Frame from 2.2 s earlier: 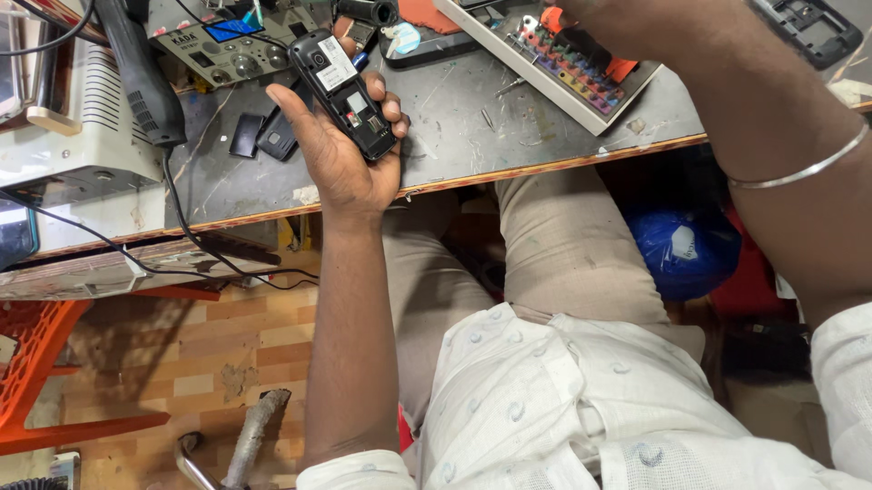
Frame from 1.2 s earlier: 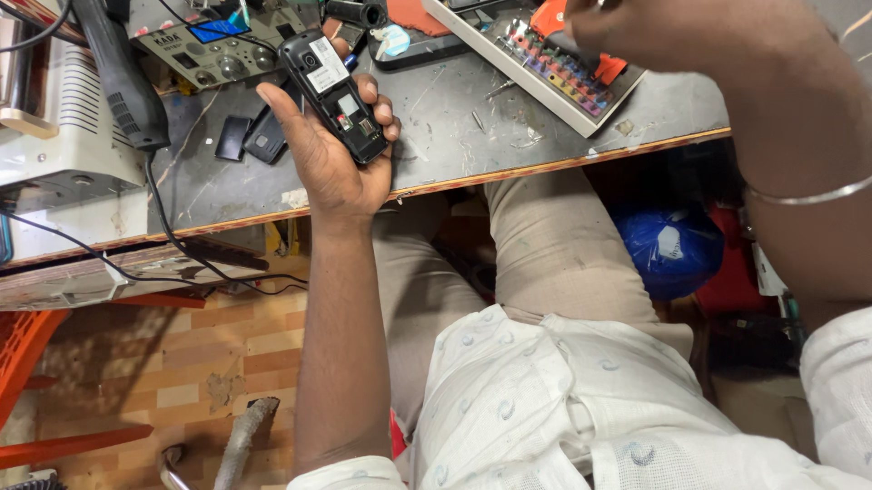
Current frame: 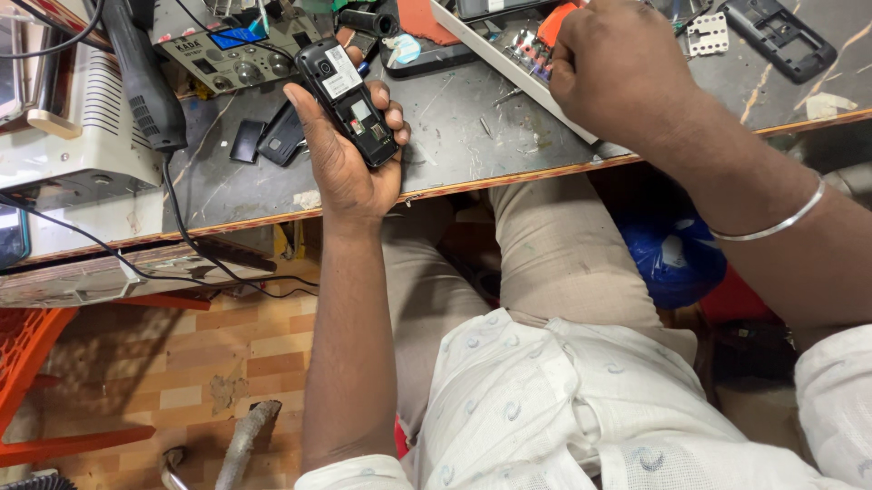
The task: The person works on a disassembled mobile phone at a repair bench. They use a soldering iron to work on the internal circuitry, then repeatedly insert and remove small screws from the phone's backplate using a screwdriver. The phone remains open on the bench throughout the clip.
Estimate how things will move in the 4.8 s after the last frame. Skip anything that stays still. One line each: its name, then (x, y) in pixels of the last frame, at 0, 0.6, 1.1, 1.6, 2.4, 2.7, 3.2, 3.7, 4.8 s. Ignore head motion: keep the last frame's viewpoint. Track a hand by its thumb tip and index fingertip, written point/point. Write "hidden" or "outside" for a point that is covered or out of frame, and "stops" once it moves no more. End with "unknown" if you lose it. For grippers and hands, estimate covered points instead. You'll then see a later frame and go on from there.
black mobile phone with open back: (349, 103) (346, 103) (347, 102) (347, 102) (358, 100) (358, 100) (357, 101) (356, 101) (359, 133)
left hand: (284, 100)/(351, 50) (287, 98)/(353, 54) (286, 101)/(353, 54) (284, 99)/(353, 50) (290, 97)/(364, 55) (292, 98)/(362, 60) (286, 103)/(360, 62) (282, 101)/(358, 71) (336, 95)/(362, 59)
right hand: (567, 63)/(579, 64) (564, 67)/(565, 62) (570, 56)/(575, 56) (499, 103)/(498, 86) (404, 155)/(411, 143) (403, 157)/(411, 146) (399, 166)/(403, 150) (404, 170)/(392, 155) (424, 189)/(423, 178)

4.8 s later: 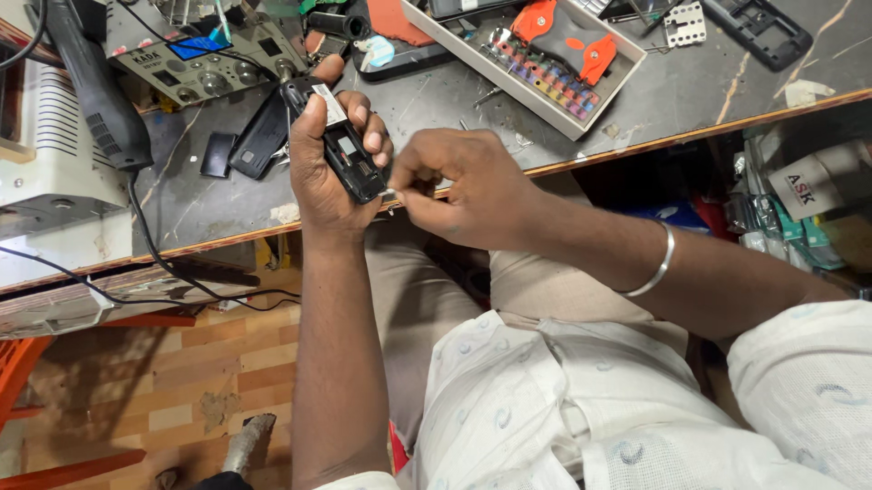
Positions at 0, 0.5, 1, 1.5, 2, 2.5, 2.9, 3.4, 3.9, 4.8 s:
black mobile phone with open back: (337, 140) (338, 137) (340, 137) (340, 137) (339, 137) (341, 138) (343, 137) (343, 136) (344, 130) (357, 122)
left hand: (309, 102)/(335, 64) (310, 99)/(335, 61) (311, 98)/(337, 62) (307, 98)/(337, 61) (305, 97)/(335, 60) (305, 97)/(337, 61) (308, 97)/(338, 60) (307, 96)/(340, 59) (296, 96)/(340, 59) (295, 93)/(337, 46)
right hand: (407, 196)/(406, 185) (508, 97)/(492, 97) (518, 13)/(523, 11) (510, 31)/(514, 21) (513, 33)/(513, 28) unknown

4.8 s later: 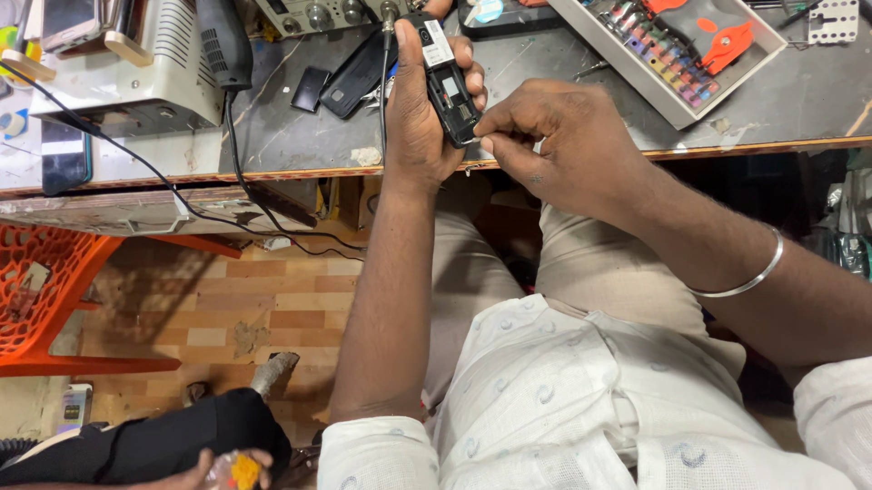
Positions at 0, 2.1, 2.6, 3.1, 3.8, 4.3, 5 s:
black mobile phone with open back: (446, 79) hidden (495, 67) (458, 67) stops

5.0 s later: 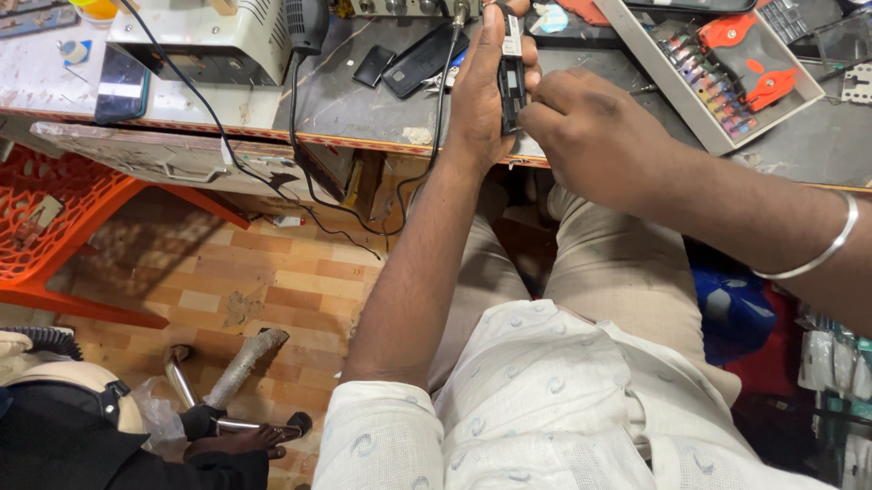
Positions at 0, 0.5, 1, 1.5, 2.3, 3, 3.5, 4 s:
black mobile phone with open back: (512, 71) (518, 76) (516, 88) (508, 97) (534, 85) (545, 85) (556, 62) (177, 11)
left hand: (484, 19)/(525, 7) (483, 24)/(529, 8) (490, 33)/(523, 30) (540, 97)/(531, 46) (561, 88)/(550, 44) (576, 91)/(567, 44) (582, 74)/(573, 24) outside
right hand: (550, 136)/(535, 127) (558, 126)/(565, 115) (570, 105)/(577, 110) (558, 101)/(558, 105) unknown

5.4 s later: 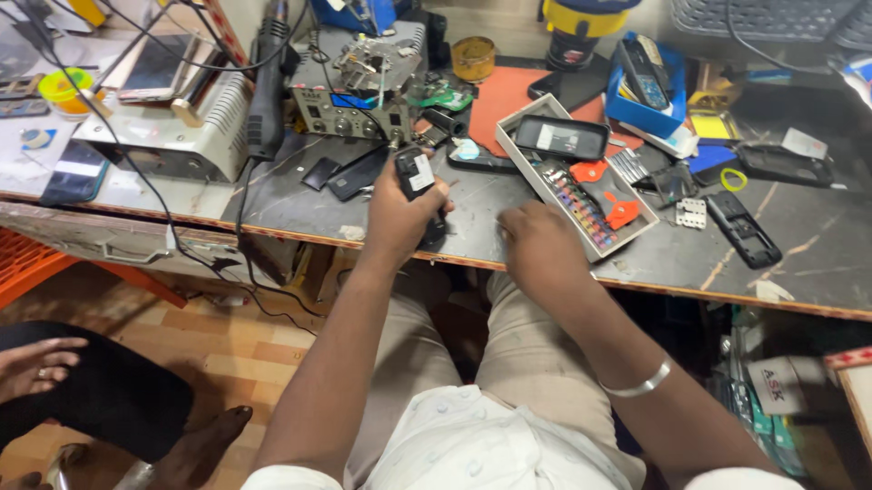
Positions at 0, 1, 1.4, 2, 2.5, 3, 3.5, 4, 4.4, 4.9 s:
black mobile phone with open back: (421, 193) (410, 194) (410, 195) (409, 194) (396, 197) (398, 194) (401, 197) (412, 193) (420, 193) (424, 192)
white box of screwdriver bits and parts: (575, 174) (575, 174) (575, 174) (575, 174) (581, 173) (828, 192) (840, 134) (792, 117) stops
silver precision screwdriver: hidden (557, 206) (557, 206) (557, 206) (557, 206) (557, 206) (557, 206) (563, 205) (530, 121) (540, 127)
left hand: (441, 187)/(430, 156) (434, 190)/(423, 158) (434, 191)/(422, 158) (432, 192)/(420, 157) (422, 192)/(410, 156) (425, 194)/(411, 158) (426, 195)/(414, 160) (435, 193)/(425, 159) (442, 193)/(433, 157) (445, 190)/(434, 158)
right hand: (510, 234)/(505, 222) (586, 167)/(584, 160) (564, 194)/(570, 178) (554, 196)/(566, 177) (568, 238)/(642, 153) (780, 242)/outside (793, 151)/outside (602, 205)/(590, 190) (558, 150)/(554, 141) (469, 201)/(464, 183)

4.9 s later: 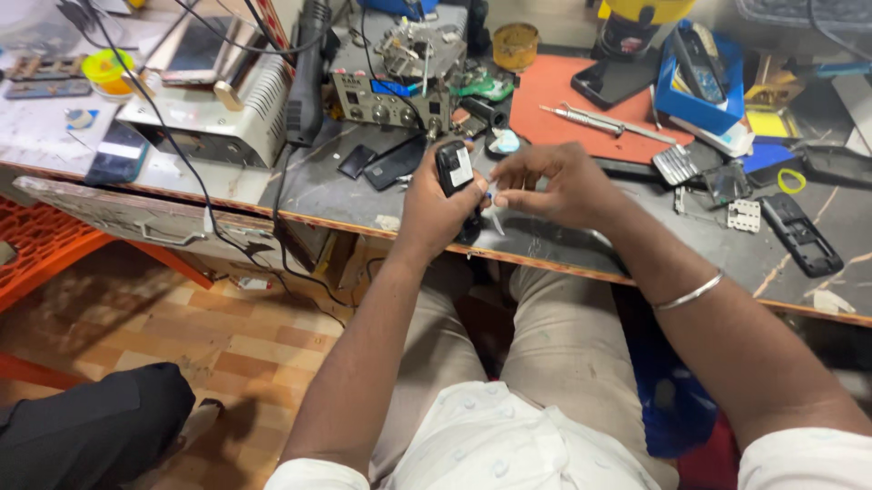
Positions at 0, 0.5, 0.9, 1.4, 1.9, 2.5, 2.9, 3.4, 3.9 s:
black mobile phone with open back: (458, 184) (454, 183) (450, 186) (452, 185) (454, 185) (454, 186) (454, 186) (455, 180) (475, 162)
left hand: (481, 183)/(470, 149) (470, 163)/(466, 147) (463, 156)/(464, 140) stops
right hand: (504, 195)/(500, 176) (515, 186)/(524, 185) (501, 221)/(507, 219) (493, 222)/(503, 225) (492, 223)/(504, 229) (492, 224)/(505, 230) (489, 224)/(503, 229) (486, 227)/(498, 227) (502, 215)/(510, 212)

